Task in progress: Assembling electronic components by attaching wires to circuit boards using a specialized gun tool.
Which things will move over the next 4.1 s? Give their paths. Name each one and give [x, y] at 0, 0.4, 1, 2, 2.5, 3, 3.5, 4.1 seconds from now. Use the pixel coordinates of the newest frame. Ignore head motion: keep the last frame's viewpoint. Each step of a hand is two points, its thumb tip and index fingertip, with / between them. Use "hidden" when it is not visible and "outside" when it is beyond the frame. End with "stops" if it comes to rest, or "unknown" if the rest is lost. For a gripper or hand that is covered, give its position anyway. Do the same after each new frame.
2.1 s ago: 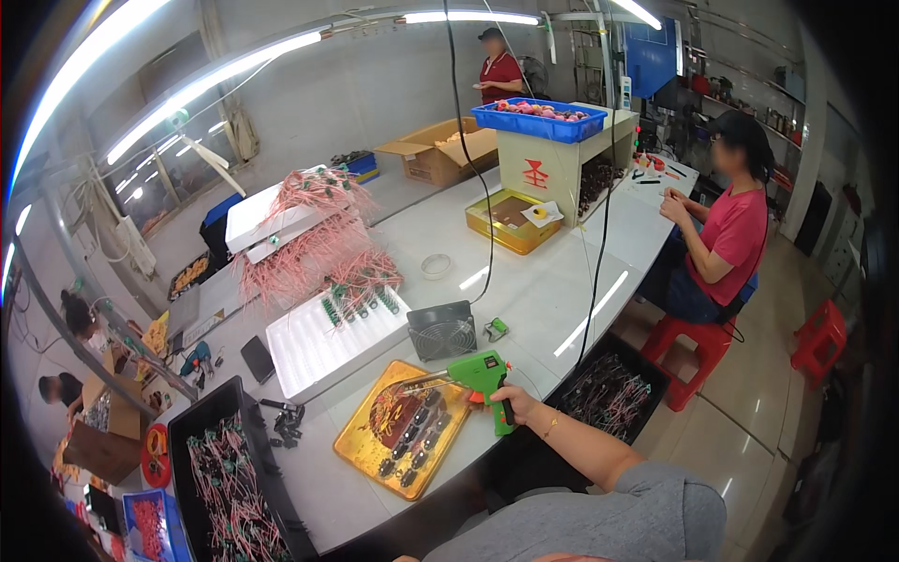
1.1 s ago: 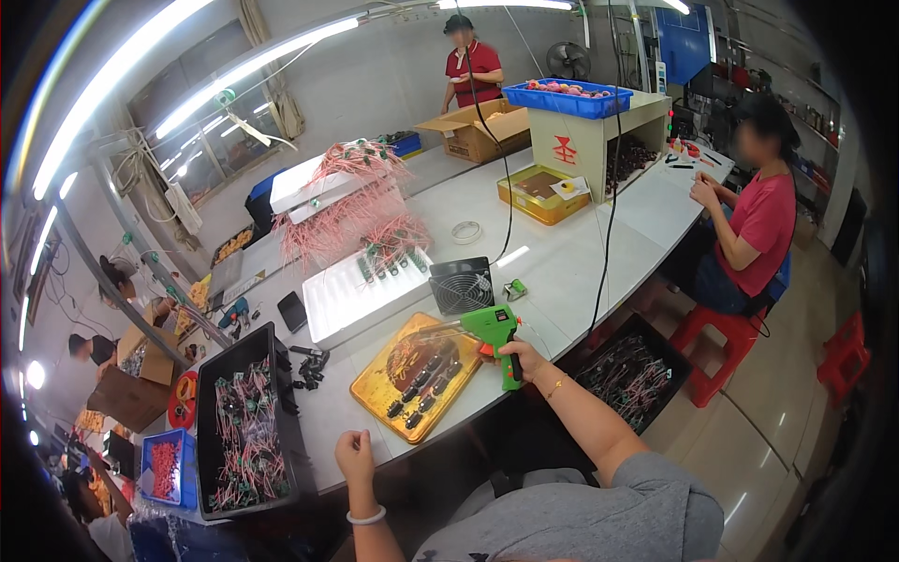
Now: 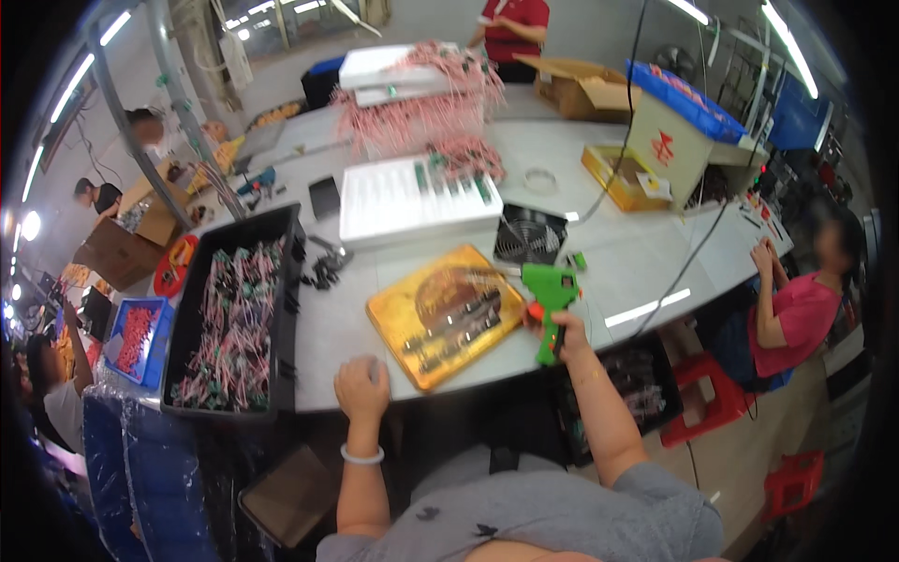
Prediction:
green soldering gun: [551, 292] [552, 303] [550, 301] [546, 306] [540, 315] [534, 326] [537, 320] [547, 307]
green circuit board with pink wires: hidden hidden hidden hidden hidden [491, 172] [458, 155] [310, 154]
left hand: [382, 369]/[375, 366] [387, 378]/[381, 375] [385, 376]/[380, 372] [360, 340]/[360, 338] [467, 191]/[469, 188] [479, 187]/[487, 172] [465, 162]/[464, 156] [298, 162]/[298, 156]
right hand: [554, 316]/[531, 305] [556, 328]/[532, 315] [556, 326]/[531, 313] [551, 333]/[530, 315] [542, 347]/[529, 316] [539, 352]/[523, 328] [541, 347]/[526, 320] [549, 337]/[533, 312]

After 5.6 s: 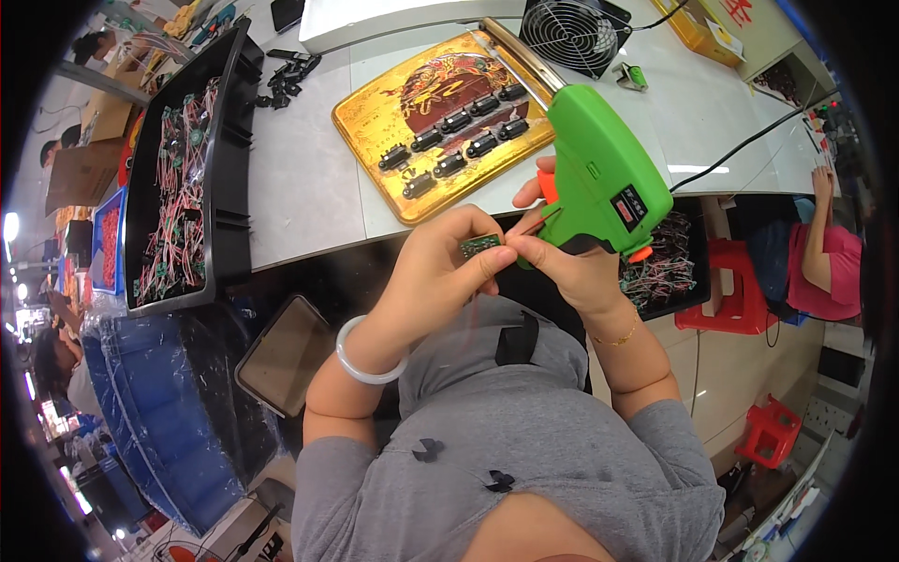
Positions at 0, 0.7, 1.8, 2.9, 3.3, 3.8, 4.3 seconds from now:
green soldering gun: [601, 171] [626, 171] [618, 138] [615, 131] [637, 166] [634, 241] [623, 242]
green circuit board with pink wires: [480, 246] [325, 114] [322, 139] [251, 126] [333, 163] [425, 188] [426, 184]
left hand: [511, 254]/[500, 249] [347, 111]/[345, 120] [349, 136]/[347, 141] [250, 110]/[255, 112] [363, 157]/[361, 160] [451, 184]/[445, 185] [447, 180]/[441, 181]
right hand: [514, 242]/[535, 169] [573, 217]/[587, 151] [587, 193]/[574, 139] [592, 179]/[574, 127] [615, 217]/[592, 165] [615, 286]/[591, 248] [602, 284]/[580, 260]

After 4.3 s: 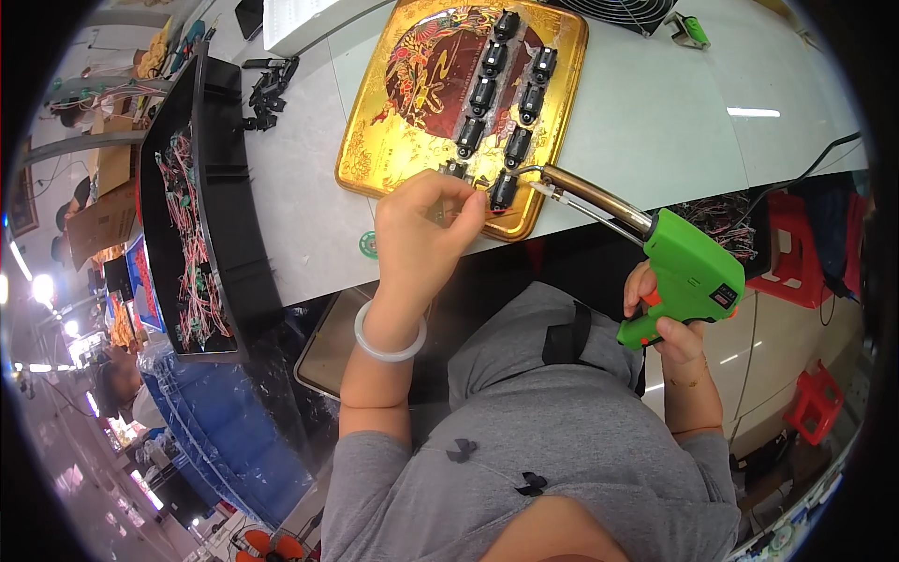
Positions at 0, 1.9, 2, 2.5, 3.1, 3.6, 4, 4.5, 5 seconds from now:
green soldering gun: [691, 271] [699, 272] [703, 265] [702, 254] [700, 246] [701, 258] [697, 256] [703, 260] [704, 263]
green circuit board with pink wires: [452, 208] [455, 216] [455, 212] [474, 208] [467, 202] hidden hidden hidden hidden
left hand: [478, 199]/[470, 201] [482, 203]/[471, 205] [482, 202]/[472, 204] [496, 201]/[485, 199] [490, 198]/[478, 198] [492, 221]/[483, 211] [487, 223]/[482, 211] [495, 225]/[489, 222] [480, 218]/[470, 214]
right hand: [663, 326]/[640, 286] [663, 327]/[644, 296] [668, 324]/[647, 291] [682, 311]/[660, 267] [678, 305]/[651, 262] [675, 318]/[651, 268] [676, 321]/[646, 271] stops

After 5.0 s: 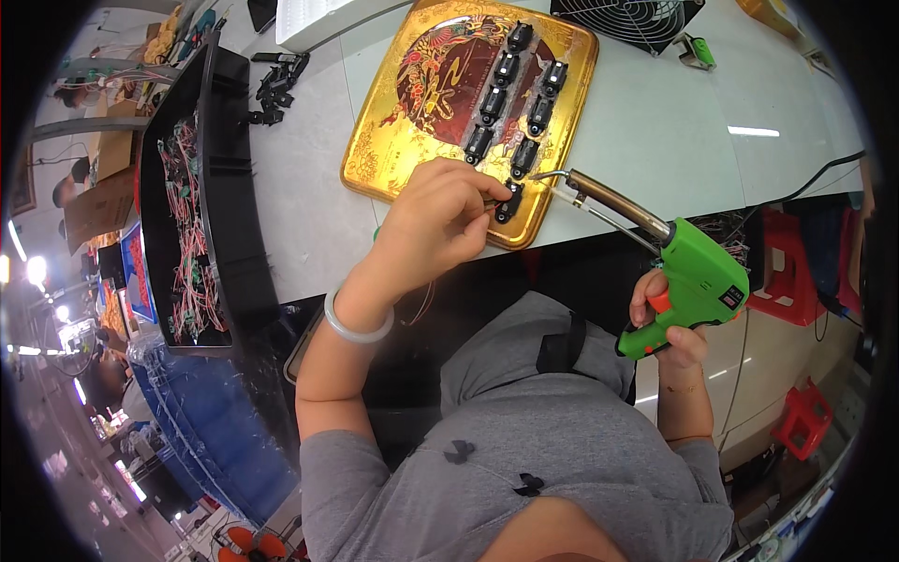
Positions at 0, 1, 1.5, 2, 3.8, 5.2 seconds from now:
right hand: [676, 336]/[650, 286] [665, 331]/[644, 306] [667, 328]/[648, 312] [662, 328]/[647, 316] [682, 341]/[644, 316] [697, 336]/[657, 304]

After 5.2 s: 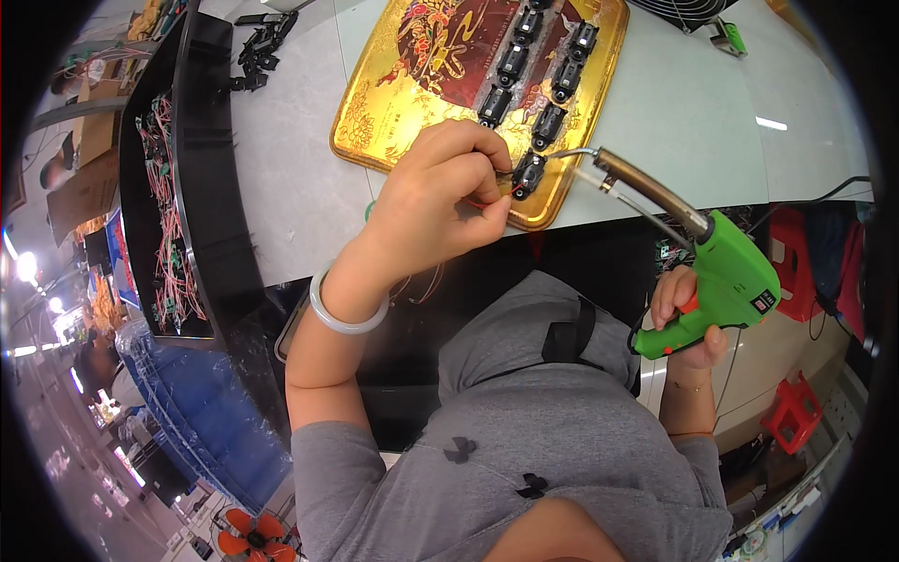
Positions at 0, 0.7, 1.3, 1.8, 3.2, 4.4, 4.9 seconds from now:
green soldering gun: [732, 275] [745, 116] [741, 106] [737, 108] [730, 112] [710, 114] [706, 116]
green circuit board with pink wires: [500, 180] [500, 182] [499, 184] [453, 167] hidden hidden hidden
left hand: [493, 198]/[476, 198] [496, 208]/[478, 203] [492, 210]/[482, 201] [468, 182]/[439, 169] [138, 41]/[133, 36] unknown
right hand: [720, 336]/[677, 297] [761, 190]/[687, 115] [763, 176]/[689, 107] [754, 176]/[691, 111] [750, 171]/[686, 119] [728, 184]/[667, 112] [722, 182]/[661, 115]

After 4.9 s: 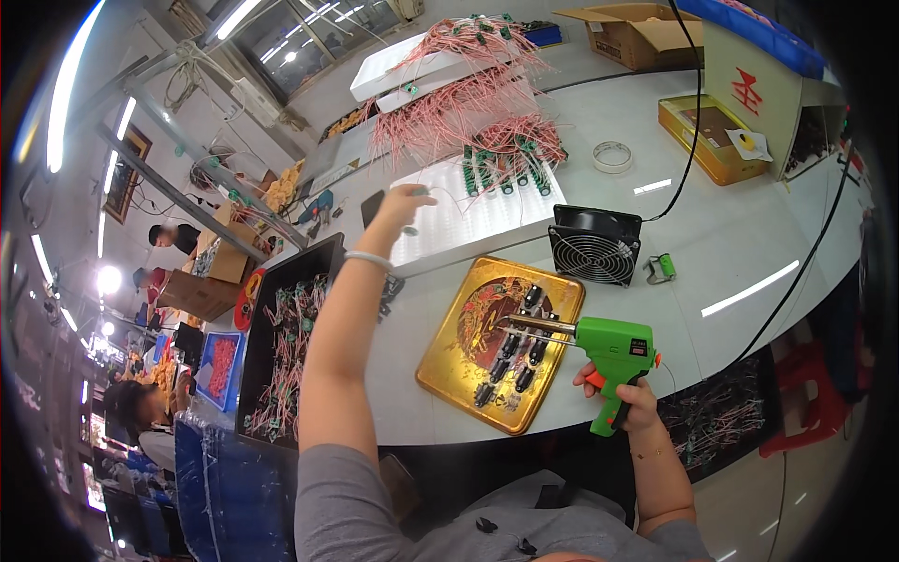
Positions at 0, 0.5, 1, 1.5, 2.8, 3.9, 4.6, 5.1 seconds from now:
green circuit board with pink wires: [414, 201] [324, 102] [371, 196] [403, 210] [443, 189] [441, 195] stops
left hand: [432, 200]/[431, 192] [323, 103]/[327, 103] [368, 190]/[369, 199] [417, 211]/[413, 212] [446, 184]/[453, 179] [455, 199]/[453, 190] [453, 197]/[445, 187] [450, 196]/[452, 187]

